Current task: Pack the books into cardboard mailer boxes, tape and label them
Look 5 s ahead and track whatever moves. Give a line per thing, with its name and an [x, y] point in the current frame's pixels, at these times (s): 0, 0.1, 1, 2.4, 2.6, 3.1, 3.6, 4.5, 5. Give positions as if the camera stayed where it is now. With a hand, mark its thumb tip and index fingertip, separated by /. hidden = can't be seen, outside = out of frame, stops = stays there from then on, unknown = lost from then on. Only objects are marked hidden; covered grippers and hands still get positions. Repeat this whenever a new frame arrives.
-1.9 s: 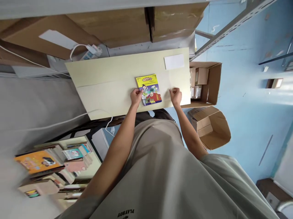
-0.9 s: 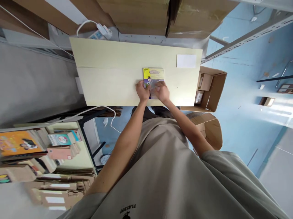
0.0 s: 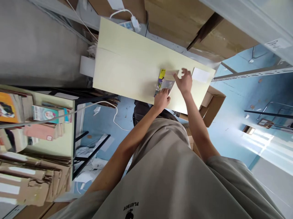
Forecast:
yellow and purple book: [165, 84] [164, 82] [147, 80] stops
translucent foam wrapping sheet: [167, 85] [166, 84] [147, 80] stops
black and yellow utility knife: hidden hidden hidden outside outside [154, 81] [142, 71] stops
left hand: [167, 97]/[169, 92] [165, 96]/[168, 91] [139, 92]/[137, 92] outside [118, 30]/[126, 24] [140, 88]/[142, 70] [132, 79]/[139, 66] [138, 80]/[142, 66] [139, 80]/[142, 67]
right hand: [172, 71]/[174, 74] [164, 69]/[168, 70] [144, 72]/[143, 64] outside outside [150, 85]/[155, 81] [139, 73]/[145, 67] [136, 71]/[145, 65] [135, 73]/[144, 67]

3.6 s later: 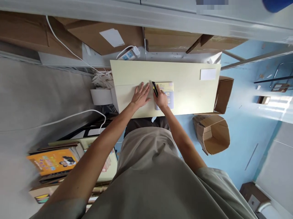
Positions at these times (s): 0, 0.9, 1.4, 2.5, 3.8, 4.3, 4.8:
black and yellow utility knife: [156, 89] [155, 89] [154, 90] [155, 99] [156, 109] [157, 114] [162, 99]
left hand: [150, 99]/[151, 86] [155, 98]/[154, 85] [156, 98]/[154, 85] [156, 100]/[153, 84] [158, 100]/[154, 83] [157, 100]/[153, 84] [152, 99]/[148, 81]
right hand: [154, 92]/[156, 84] [151, 91]/[156, 82] [150, 93]/[155, 84] [156, 103]/[157, 95] [157, 114]/[157, 105] [160, 120]/[158, 112] [161, 106]/[166, 91]

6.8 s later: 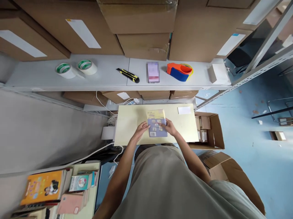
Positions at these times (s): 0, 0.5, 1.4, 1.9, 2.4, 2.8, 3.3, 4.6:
yellow and purple book: [157, 123] [173, 116] [174, 113] [170, 113] [164, 114] [161, 114] [142, 129] [130, 116]
translucent foam wrapping sheet: [157, 123] [172, 116] [175, 113] [172, 113] [163, 115] [160, 115] [142, 129] [129, 117]
left hand: [152, 125]/[150, 122] [162, 116]/[161, 119] [165, 115]/[157, 108] [160, 113]/[157, 112] [162, 117]/[159, 115] [157, 121]/[154, 115] [136, 128]/[136, 130] [114, 141]/[114, 139]
right hand: [158, 124]/[158, 121] [176, 116]/[173, 112] [181, 109]/[178, 116] [182, 111]/[180, 117] [166, 115]/[166, 108] [165, 116]/[168, 105] [147, 128]/[148, 128] [123, 135]/[126, 132]

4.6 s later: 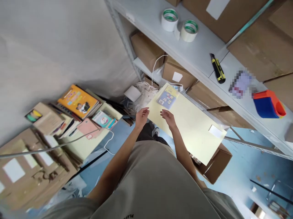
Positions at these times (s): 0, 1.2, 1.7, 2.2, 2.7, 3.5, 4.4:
cardboard mailer box with white labels: [16, 170] hidden outside outside [111, 155] [195, 126] [198, 126]
right hand: [161, 112]/[161, 111] [42, 184]/[54, 175] [36, 184]/[50, 174] [43, 149]/[55, 129] [152, 153]/[158, 145] [196, 136]/[195, 130] [204, 132]/[201, 132]

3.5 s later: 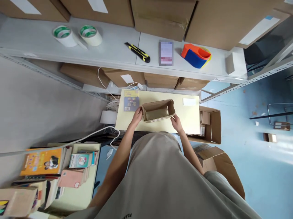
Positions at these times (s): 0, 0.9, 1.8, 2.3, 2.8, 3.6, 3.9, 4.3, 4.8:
orange and blue tape dispenser: [196, 56] [196, 56] [196, 56] [196, 56] [196, 56] [196, 56] [195, 55] [196, 57] [169, 99]
left hand: [143, 109]/[145, 107] [147, 113]/[145, 112] [148, 112]/[148, 109] [147, 111]/[148, 109] [148, 107]/[148, 106] [155, 93]/[156, 92] [180, 72]/[178, 74] [179, 77]/[176, 80] [164, 106]/[162, 105]
right hand: [170, 117]/[168, 112] [171, 110]/[172, 111] [170, 110]/[170, 106] [170, 108]/[171, 108] [170, 105]/[169, 105] [177, 94]/[175, 91] [194, 60]/[199, 51] [191, 66]/[197, 60] [165, 103]/[165, 102]

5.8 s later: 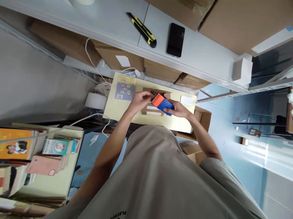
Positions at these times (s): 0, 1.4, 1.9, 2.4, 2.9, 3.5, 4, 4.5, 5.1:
cardboard mailer box with white labels: [155, 103] [158, 103] [162, 104] [166, 106] [166, 107] [167, 108] [165, 111] [164, 109] [161, 110]
orange and blue tape dispenser: [163, 104] [148, 81] [154, 89] [160, 93] [162, 95] [159, 94] [173, 104] [178, 107] [189, 111]
left hand: [155, 97]/[153, 98] [146, 98]/[145, 100] [149, 99]/[150, 102] [155, 101]/[154, 103] unknown
right hand: [161, 109]/[165, 107] [142, 87]/[157, 81] [146, 94]/[159, 89] [152, 98]/[165, 93] [154, 99]/[167, 98] [150, 98]/[162, 95] [165, 108]/[176, 107] [172, 111]/[181, 111] [184, 114]/[190, 114]

